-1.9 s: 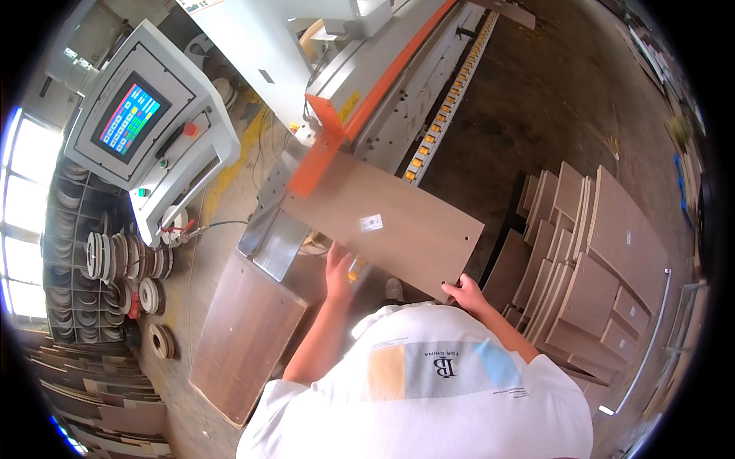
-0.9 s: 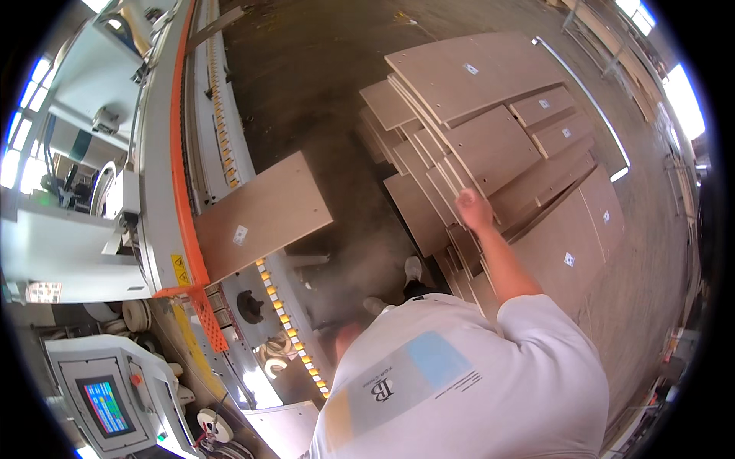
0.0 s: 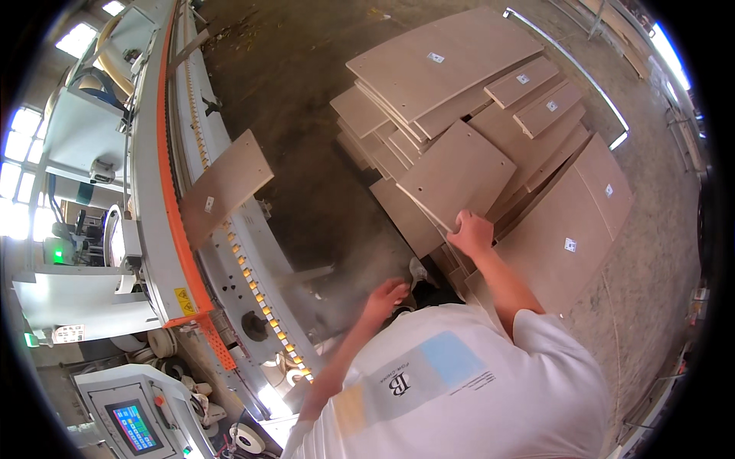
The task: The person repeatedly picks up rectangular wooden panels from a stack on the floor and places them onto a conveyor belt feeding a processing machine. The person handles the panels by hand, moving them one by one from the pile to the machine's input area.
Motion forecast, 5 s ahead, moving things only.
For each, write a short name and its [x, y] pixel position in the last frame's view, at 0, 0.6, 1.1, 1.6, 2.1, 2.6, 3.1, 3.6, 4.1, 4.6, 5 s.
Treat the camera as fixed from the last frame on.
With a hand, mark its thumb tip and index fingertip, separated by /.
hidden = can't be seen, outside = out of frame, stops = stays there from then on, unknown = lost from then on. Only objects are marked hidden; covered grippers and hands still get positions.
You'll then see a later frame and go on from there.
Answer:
small square brown panel: [457, 174] [395, 248] [304, 314] [243, 383] [230, 392] [213, 366] [219, 202] stops
wide brown panel with label: [559, 239] [559, 239] [559, 239] [559, 239] [559, 239] [559, 239] [559, 239] [559, 239] [559, 239] [554, 240] [545, 255]
left hand: [402, 286]/[406, 283] [383, 273]/[389, 269] [317, 348]/[316, 337] [291, 373]/[293, 371] [285, 370]/[292, 363] [265, 344]/[271, 339] [249, 311]/[253, 310] [325, 299]/[328, 302] [352, 313]/[352, 309] [338, 313]/[341, 306] [364, 300]/[368, 298]
right hand: [453, 232]/[462, 223] [453, 219]/[466, 205] [364, 246]/[369, 251] [310, 335]/[316, 329] [382, 287]/[386, 285] [421, 284]/[425, 280] [450, 297]/[454, 295] [470, 259]/[469, 260] [530, 258]/[527, 261] [549, 313]/[542, 321] [528, 316]/[513, 317]

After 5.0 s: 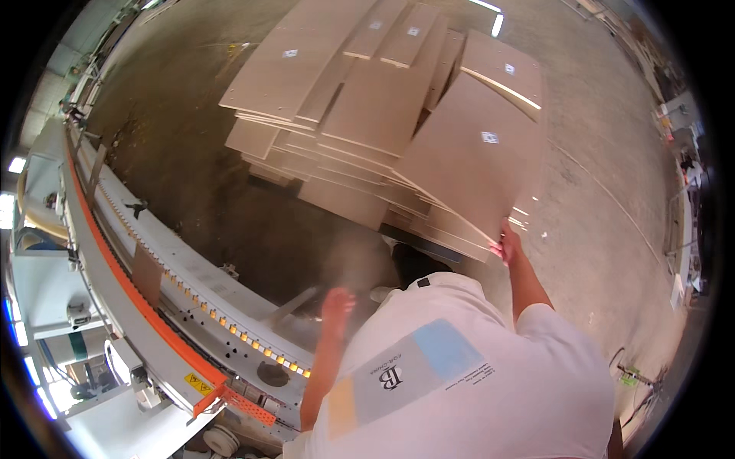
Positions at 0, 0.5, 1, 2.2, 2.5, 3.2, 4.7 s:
wide brown panel with label: [474, 153] [434, 204] [426, 232] [313, 397] [304, 409] [265, 403] [107, 232]
left hand: [344, 293]/[347, 290] [397, 277]/[396, 276] [367, 309]/[371, 308] [354, 408]/[346, 415] [356, 400]/[349, 402] [321, 397]/[311, 395] [399, 313]/[393, 311]
right hand: [504, 219]/[492, 229] [458, 254]/[457, 257] [492, 182]/[490, 193] [363, 306]/[364, 297] [363, 327]/[365, 315] [321, 315]/[322, 307] [504, 134]/[510, 124]

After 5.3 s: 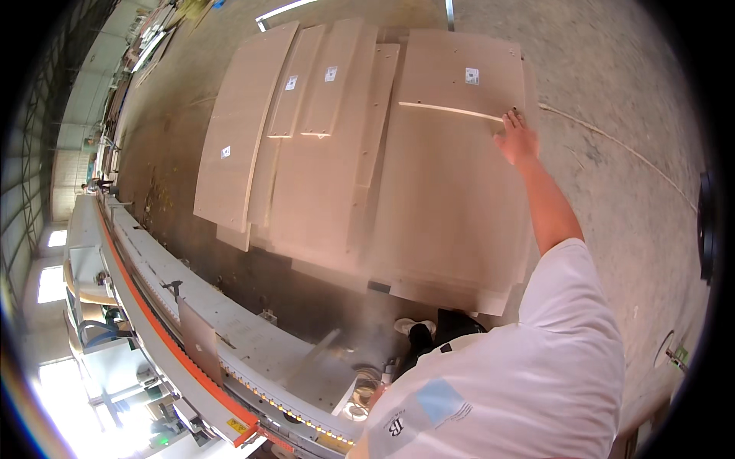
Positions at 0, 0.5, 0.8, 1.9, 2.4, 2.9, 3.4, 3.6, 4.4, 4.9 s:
square brown panel with holes and label: [463, 76] [494, 163] [504, 201] [344, 333] [309, 332] [319, 378] [317, 416] [315, 415] [168, 344] [168, 344]
left hand: [390, 382]/[389, 378] [395, 365]/[394, 360] [387, 370]/[386, 363] [275, 366]/[250, 360] [359, 432]/[354, 425] [355, 438]/[350, 435] [346, 441]/[344, 439] [340, 442]/[337, 440] [306, 418]/[295, 415] [336, 389]/[331, 382]
right hand: [501, 138]/[508, 117] [527, 233]/[537, 222] [549, 227]/[549, 235] [402, 307]/[403, 295] [321, 330]/[334, 323] [305, 377]/[321, 370] [338, 414]/[343, 409] [333, 417]/[339, 414] [290, 392]/[300, 390] [297, 357]/[306, 356]

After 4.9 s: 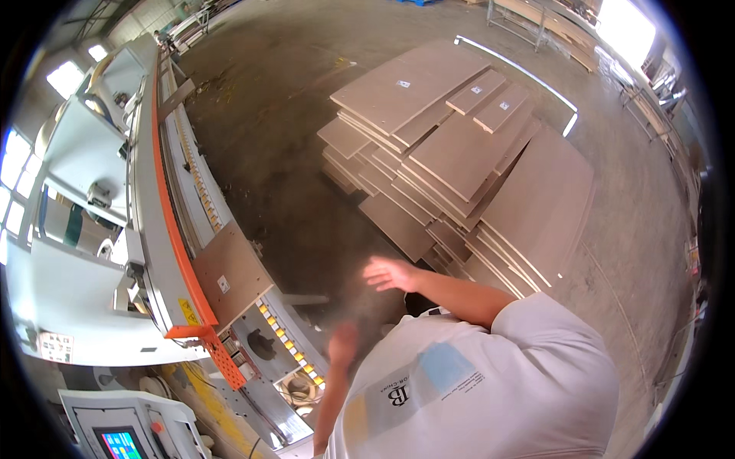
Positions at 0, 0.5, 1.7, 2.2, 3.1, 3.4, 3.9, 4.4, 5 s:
narrow brown panel with label: [502, 108] [502, 108] [454, 141] [409, 187] [337, 255] [305, 311] [283, 337] [269, 342] [250, 302]
left hand: [355, 329]/[351, 321] [360, 339]/[360, 334] [364, 321]/[365, 316] [353, 285]/[343, 275] [334, 310]/[318, 302] [304, 320]/[310, 312] [274, 353]/[278, 346] [274, 353]/[268, 368] [250, 321]/[241, 334]
right hand: [375, 258]/[367, 270] [449, 189]/[451, 190] [442, 183]/[434, 155] [426, 203]/[410, 174] [368, 265]/[345, 229] [345, 292]/[321, 269] [354, 288]/[358, 287] [337, 298]/[338, 298] [372, 254]/[373, 252]

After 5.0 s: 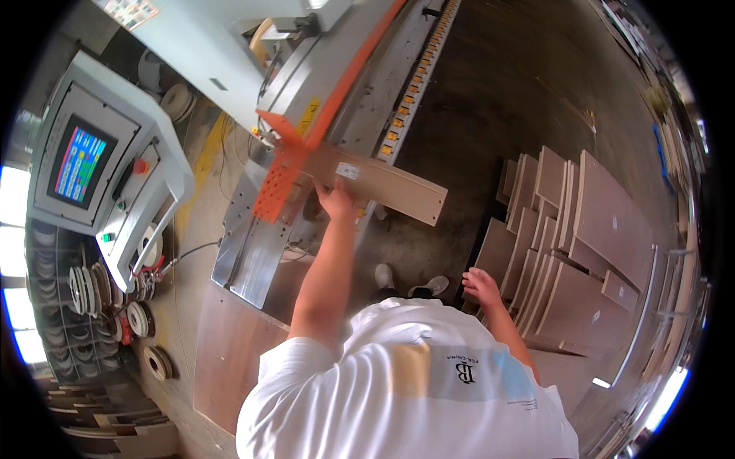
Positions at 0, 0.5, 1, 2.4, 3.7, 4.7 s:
narrow brown panel with label: [370, 181] outside stops
narrow brown panel with label: [620, 290] [620, 290] [620, 290] [528, 271] [379, 241] [348, 216]
left hand: [338, 179]/[314, 174] [394, 203]/[393, 197] [382, 284]/[387, 279] [486, 258]/[480, 253] [336, 234]/[341, 230] [326, 216]/[301, 211]
right hand: [470, 274]/[469, 269] [501, 307]/[502, 304] [572, 292]/[582, 292] [517, 317]/[527, 305] [452, 278]/[469, 253] [434, 258]/[426, 246]

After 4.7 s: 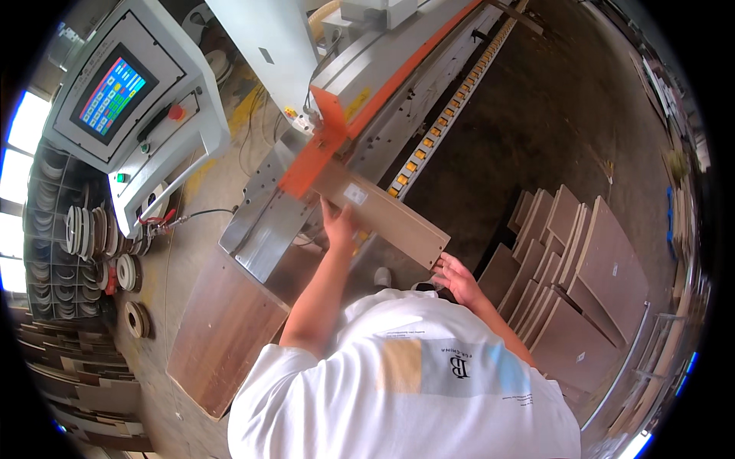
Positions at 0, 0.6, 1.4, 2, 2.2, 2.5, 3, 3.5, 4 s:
narrow brown panel with label: [374, 209] [433, 160] [604, 134] [604, 134] [604, 134] [604, 134] [604, 134] [604, 134] hidden
large long brown panel with label: [613, 269] [613, 269] [613, 269] [616, 274] [611, 278] [600, 283] [566, 278] [550, 263] [479, 277]
left hand: [349, 206]/[324, 196] [373, 163]/[360, 153] [380, 271]/[380, 266] [391, 265]/[391, 261] [409, 257]/[409, 255] [496, 251]/[494, 256] [452, 226]/[454, 232] [394, 214]/[396, 221] [321, 232]/[319, 236]
right hand: [446, 267]/[439, 254] [472, 227]/[466, 217] [574, 281]/[564, 282] [567, 276]/[560, 278] [555, 283]/[547, 283] [512, 285]/[504, 284] [574, 323]/[572, 325] [576, 337]/[563, 344] [549, 349]/[539, 356]

